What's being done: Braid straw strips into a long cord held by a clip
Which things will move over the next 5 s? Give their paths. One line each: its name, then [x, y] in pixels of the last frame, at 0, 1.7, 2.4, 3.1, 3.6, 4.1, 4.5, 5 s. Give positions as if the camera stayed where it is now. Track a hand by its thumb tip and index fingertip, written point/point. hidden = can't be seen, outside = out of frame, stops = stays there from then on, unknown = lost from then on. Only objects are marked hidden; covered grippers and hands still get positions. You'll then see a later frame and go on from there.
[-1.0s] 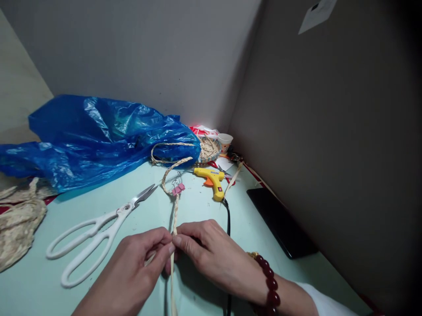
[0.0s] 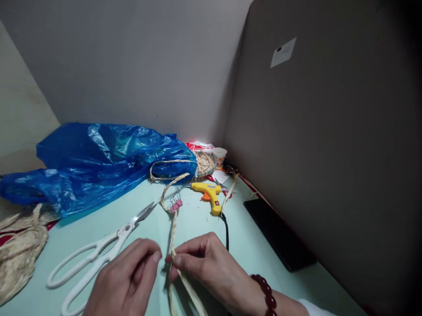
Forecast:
braided straw cord: [173, 228] hidden hidden hidden [163, 216] [163, 201] [160, 190] [162, 190]
right hand: [171, 260]/[167, 283] [178, 200]/[181, 209] [171, 193]/[174, 201] [179, 176]/[181, 175] [172, 188]/[171, 188] [171, 188]/[171, 188] [173, 187]/[172, 189] [174, 185]/[173, 189]

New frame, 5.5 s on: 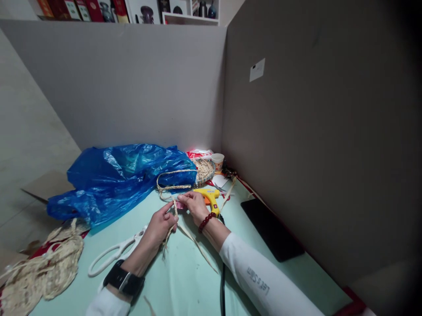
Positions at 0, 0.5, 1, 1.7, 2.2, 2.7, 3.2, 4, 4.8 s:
braided straw cord: [167, 199] [167, 201] [168, 202] [168, 203] [168, 202] [167, 204] [164, 209] [166, 210] [165, 212]
pink binder clip: [179, 205] [179, 206] [181, 206] [181, 206] [180, 207] [179, 209] [177, 217] stops
left hand: [182, 215]/[174, 202] [180, 216]/[175, 203] [183, 217]/[180, 202] [182, 218]/[181, 203] [184, 219]/[182, 203] [181, 220]/[177, 221] [181, 230]/[176, 234] [183, 228]/[178, 228] [183, 228]/[178, 233]
right hand: [177, 194]/[177, 198] [178, 194]/[180, 202] [180, 197]/[182, 202] [180, 197]/[183, 201] [178, 198]/[180, 204] [178, 201]/[181, 207] [180, 213]/[180, 209] [182, 229]/[179, 237] [182, 235]/[182, 242]

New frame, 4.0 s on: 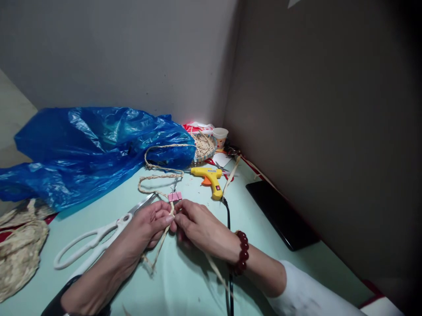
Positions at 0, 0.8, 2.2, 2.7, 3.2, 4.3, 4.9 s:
pink binder clip: [175, 197] [175, 197] [178, 201] [179, 200] [177, 198] [173, 206] [173, 206]
loose straw strip: [231, 175] [231, 175] [231, 175] [231, 175] [231, 175] hidden [205, 172]
left hand: [179, 214]/[173, 213] [179, 214]/[173, 218] [173, 215]/[175, 206] [174, 212]/[176, 202] [178, 209]/[176, 197] [176, 218]/[168, 230] [175, 220]/[168, 230]
right hand: [178, 215]/[175, 224] [178, 221]/[178, 230] [176, 191]/[182, 202] [171, 191]/[179, 199] [170, 190]/[174, 197] unknown

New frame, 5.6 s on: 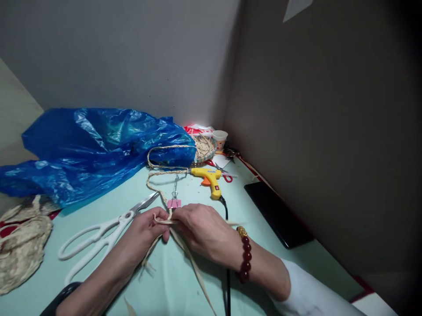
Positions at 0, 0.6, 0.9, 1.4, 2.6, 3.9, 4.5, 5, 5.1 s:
loose straw strip: [178, 223] [180, 220] [181, 220] [176, 237] [188, 240] [200, 269] [201, 272] [205, 271] [205, 271]
left hand: [172, 222]/[169, 225] [177, 217]/[172, 216] [176, 217]/[173, 218] [173, 220]/[170, 226] [177, 217]/[174, 230] [179, 221]/[172, 232] [175, 223]/[172, 231] [177, 220]/[174, 228] [177, 220]/[174, 228]
right hand: [181, 224]/[178, 228] [181, 224]/[184, 230] [192, 222]/[190, 224] [191, 242]/[198, 252] [183, 230]/[182, 230] [182, 224]/[181, 230] [181, 226]/[180, 231] [178, 228]/[183, 228] [178, 228]/[182, 228]

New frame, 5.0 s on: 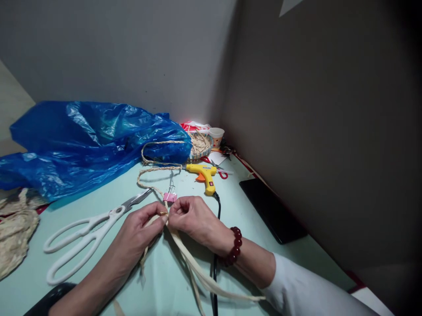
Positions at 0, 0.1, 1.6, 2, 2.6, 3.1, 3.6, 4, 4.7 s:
loose straw strip: [194, 265] [194, 265] [281, 209] [258, 231] [222, 266] [237, 186] stops
loose straw strip: hidden hidden hidden [172, 280] [197, 241] [216, 212] [199, 230] [184, 225] [170, 248]
left hand: [168, 215]/[165, 223] [168, 215]/[166, 222] [167, 216]/[163, 226] [170, 218]/[165, 226] [170, 213]/[165, 224] [164, 210]/[158, 210] [170, 214]/[165, 221] [169, 214]/[167, 217] [167, 214]/[163, 215]

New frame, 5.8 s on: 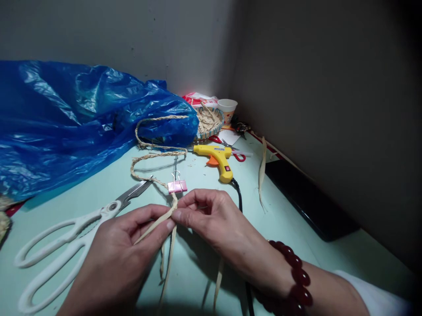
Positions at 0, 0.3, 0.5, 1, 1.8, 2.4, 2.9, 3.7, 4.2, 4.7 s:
braided straw cord: [152, 179] [152, 180] [151, 180] [150, 180] [150, 181] [148, 183] [150, 184] [152, 185] [149, 187] [144, 186]
loose straw strip: [170, 255] [191, 257] [190, 259] [168, 271] [205, 273] [216, 290] [165, 281] [155, 297] [147, 309] [161, 279]
left hand: [184, 224]/[180, 213] [176, 214]/[174, 219] [174, 213]/[169, 224] [174, 211]/[166, 224] [174, 228]/[175, 231] [173, 253]/[186, 240] [190, 220]/[190, 213] [187, 203]/[180, 226] [185, 216]/[183, 223] [186, 222]/[186, 220]
right hand: [170, 215]/[174, 218] [172, 218]/[176, 215] [169, 218]/[176, 218] [173, 217]/[176, 223] [177, 214]/[179, 220] [176, 212]/[178, 217] [181, 206]/[184, 218] [198, 231]/[187, 222] [190, 232]/[189, 245] [178, 243]/[178, 246]

